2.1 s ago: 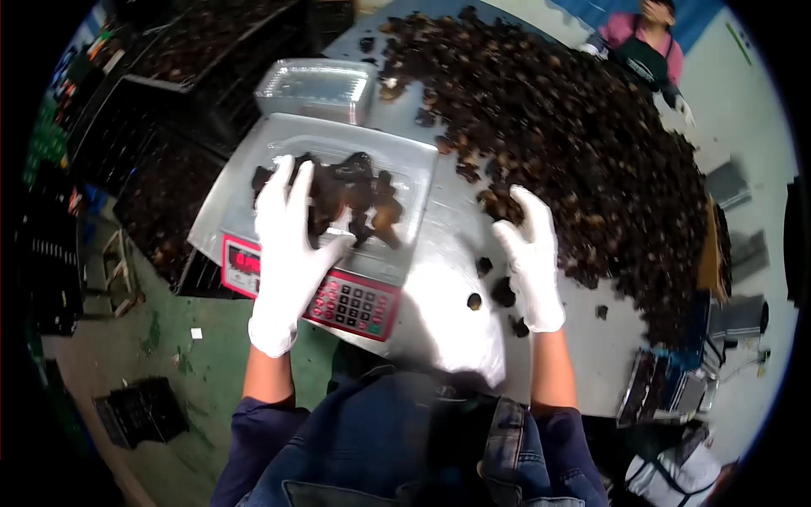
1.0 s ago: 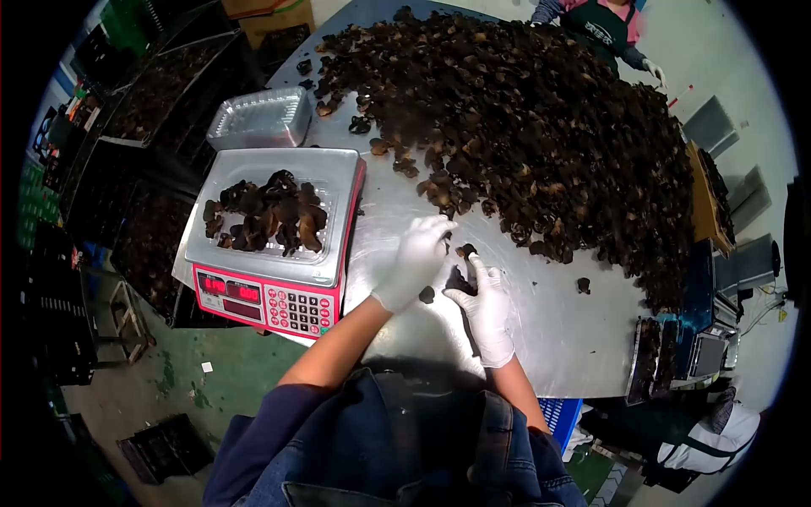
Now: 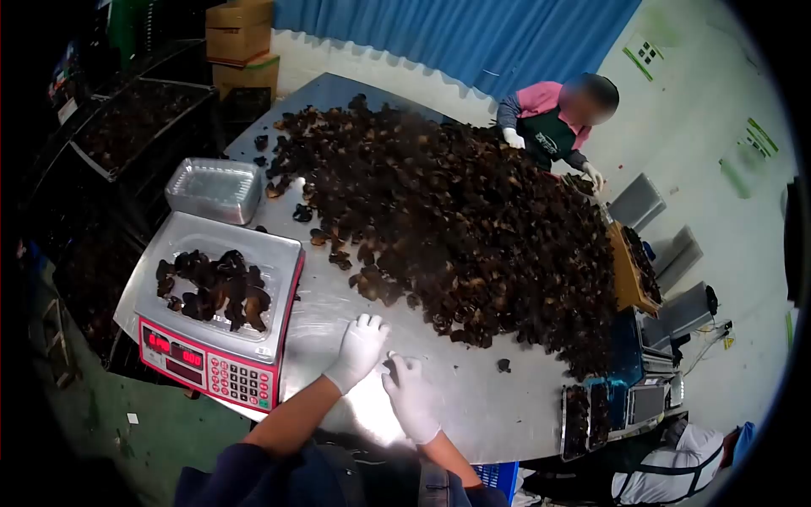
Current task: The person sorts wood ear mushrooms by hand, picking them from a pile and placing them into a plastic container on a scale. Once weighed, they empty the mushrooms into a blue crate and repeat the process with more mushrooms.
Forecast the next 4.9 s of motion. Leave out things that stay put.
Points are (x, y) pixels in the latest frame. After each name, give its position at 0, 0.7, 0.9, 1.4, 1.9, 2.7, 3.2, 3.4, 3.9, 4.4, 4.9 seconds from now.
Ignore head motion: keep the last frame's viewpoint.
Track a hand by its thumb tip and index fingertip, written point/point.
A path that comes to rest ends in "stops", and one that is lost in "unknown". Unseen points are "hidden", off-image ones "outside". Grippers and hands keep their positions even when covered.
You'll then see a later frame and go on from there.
small bunch of wood ear mushrooms: (388, 363) (227, 279) (217, 282) hidden hidden hidden hidden hidden hidden hidden hidden
left hand: (382, 340)/(386, 325) (192, 262)/(192, 254) (186, 264)/(187, 252) (199, 273)/(191, 250) (377, 365)/(375, 324) (395, 370)/(373, 321) (392, 366)/(365, 317) (392, 368)/(368, 317) (393, 371)/(371, 318) (394, 372)/(373, 320) (386, 366)/(387, 346)
right hand: (389, 374)/(393, 361) (238, 289)/(239, 256) (242, 285)/(244, 251) (321, 324)/(346, 298) (527, 479)/(544, 479) (436, 355)/(447, 337) (388, 351)/(391, 324) (432, 357)/(439, 334) (472, 322)/(472, 315) (517, 437)/(519, 435) (415, 390)/(415, 374)

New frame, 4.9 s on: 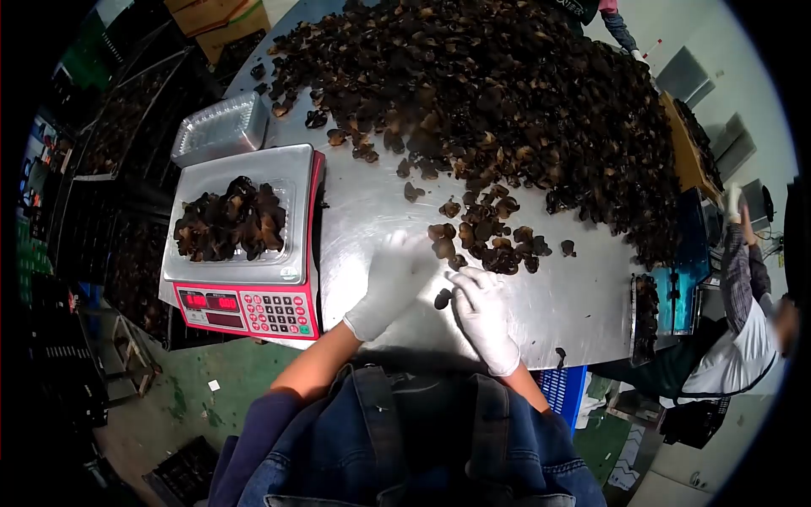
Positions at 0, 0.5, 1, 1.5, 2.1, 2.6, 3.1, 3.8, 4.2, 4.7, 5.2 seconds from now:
clear plastic tray: (232, 223) (232, 223) (232, 223) (232, 223) (232, 223) (232, 223) (232, 223) (232, 223) (225, 227) (244, 225) (409, 233)
left hand: (429, 264)/(426, 240) (423, 261)/(429, 241) (404, 286)/(407, 261) (417, 267)/(425, 255) (435, 254)/(444, 243) (420, 236)/(418, 229) (451, 274)/(453, 246) (183, 220)/(175, 206) (171, 233)/(160, 215) (178, 227)/(176, 217) (329, 216)/(322, 188)
right hand: (466, 289)/(463, 269) (552, 293)/(553, 286) (561, 290)/(567, 279) (496, 303)/(503, 290) (481, 286)/(486, 273) (473, 291)/(473, 284) (506, 285)/(506, 265) (363, 237)/(350, 215) (276, 206)/(273, 174) (290, 199)/(319, 167) (505, 242)/(506, 221)

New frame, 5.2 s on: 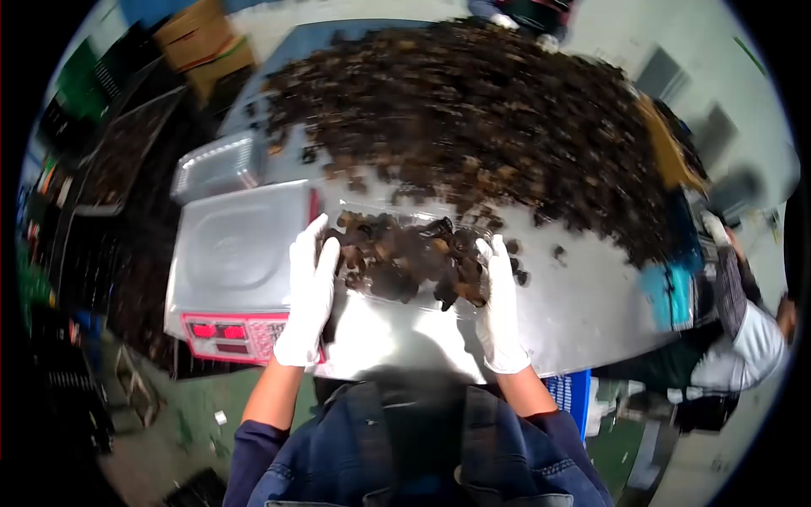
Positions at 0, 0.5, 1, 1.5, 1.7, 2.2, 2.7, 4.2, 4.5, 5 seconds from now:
clear plastic tray: (408, 257) (609, 316) (616, 314) stops
clear plastic tray: (218, 166) (218, 166) (218, 166) (218, 166) (223, 168) (229, 166) (228, 165) (250, 257) stops
brown wood ear mushroom clump: hidden hidden (629, 308) (551, 294) (457, 284) (428, 277) (427, 281) (275, 270) stops
left hand: (334, 245)/(325, 220) (596, 291)/(590, 269) (551, 261)/(556, 237) (202, 188)/(203, 177) (206, 187)/(210, 177) (217, 178)/(220, 177) (218, 180)/(221, 175) (449, 306)/(435, 248) (448, 309)/(417, 249) (451, 309)/(409, 246)
right hand: (496, 258)/(496, 239) (651, 337)/(644, 328) (630, 304)/(636, 305) (558, 294)/(555, 301) (458, 283)/(462, 288) (428, 282)/(432, 280) (423, 289)/(428, 276) (462, 282)/(476, 253) (558, 208)/(573, 196) (501, 194)/(515, 184)

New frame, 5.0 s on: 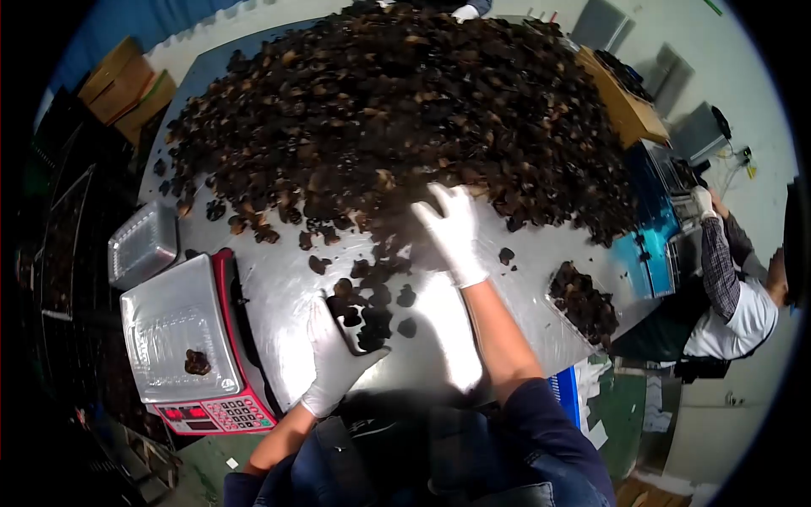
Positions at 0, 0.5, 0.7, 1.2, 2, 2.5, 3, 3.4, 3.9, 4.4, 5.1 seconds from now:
left hand: (385, 351)/(321, 298) (384, 350)/(327, 296) (385, 350)/(325, 298) (386, 353)/(319, 298) (384, 352)/(323, 298) (379, 352)/(320, 306) (370, 419)/(361, 380) (368, 385)/(349, 342) (364, 406)/(372, 390) (328, 374)/(325, 351) (318, 337)/(320, 328)
right hand: (416, 207)/(433, 189) (568, 173)/(578, 171) (542, 169)/(552, 168) (369, 212)/(396, 170) (405, 151)/(425, 144) (410, 248)/(414, 213) (422, 384)/(419, 367) (480, 413)/(476, 396) (397, 359)/(383, 335) (420, 334)/(418, 319) (412, 308)/(412, 290)

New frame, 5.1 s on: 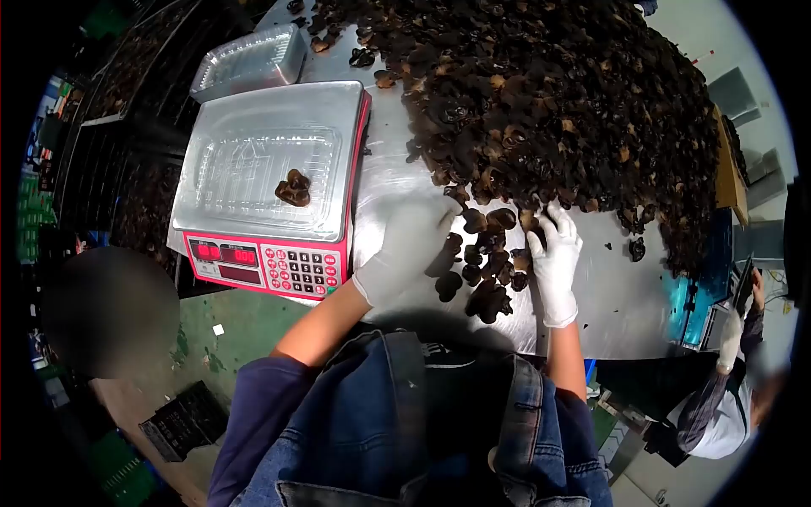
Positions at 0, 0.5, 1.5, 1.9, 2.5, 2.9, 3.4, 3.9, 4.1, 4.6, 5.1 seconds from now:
handful of wood ear mushrooms: (482, 269) (482, 269) (482, 269) (482, 269) (503, 287) (497, 279) stops
left hand: (450, 219)/(453, 211) (465, 235)/(476, 223) (512, 232)/(531, 220) (500, 247)/(511, 240) (491, 278)/(511, 270) (483, 194)/(499, 172) (494, 193)/(496, 187) (443, 242)/(454, 220) (446, 240)/(456, 216) (438, 242)/(446, 218) (468, 272)/(480, 249)
right hand: (535, 234)/(542, 218) (544, 242)/(553, 218) (576, 271)/(588, 252) (566, 273)/(568, 265) (532, 213)/(552, 180) (568, 233)/(581, 218) (556, 224)/(568, 208) (560, 298)/(559, 289) (566, 209)/(570, 206) (595, 304)/(596, 300) (547, 238)/(566, 216)

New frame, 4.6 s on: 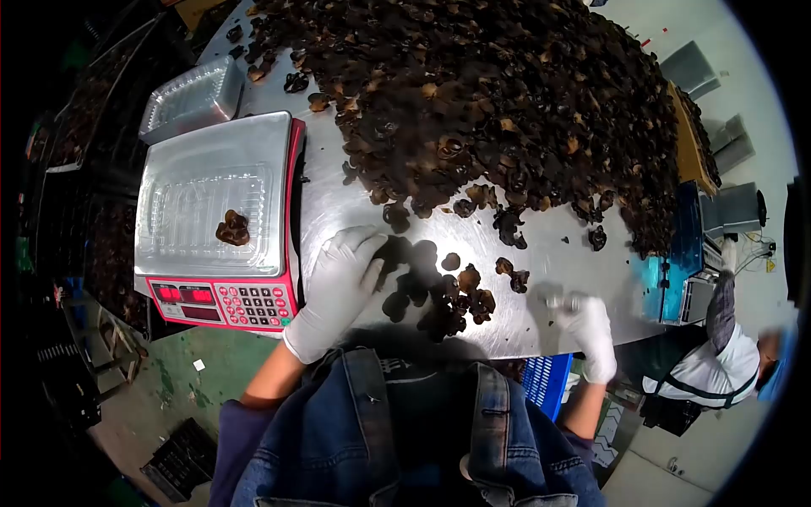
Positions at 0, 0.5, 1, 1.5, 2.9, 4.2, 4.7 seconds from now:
handful of wood ear mushrooms: (438, 292) (446, 298) (457, 294) (457, 294) (457, 294) (445, 294) (468, 273)
left hand: (379, 263)/(384, 238) (415, 288)/(424, 264) (467, 219)/(467, 210) (443, 275)/(447, 261) (451, 212)/(453, 209) (424, 328)/(427, 243) (458, 279)/(467, 252)
right hand: (555, 302)/(556, 297) (496, 242)/(513, 218) (513, 235)/(516, 223) (536, 309)/(539, 288) (544, 290)/(548, 276) (442, 333)/(467, 262) (468, 284)/(476, 252)

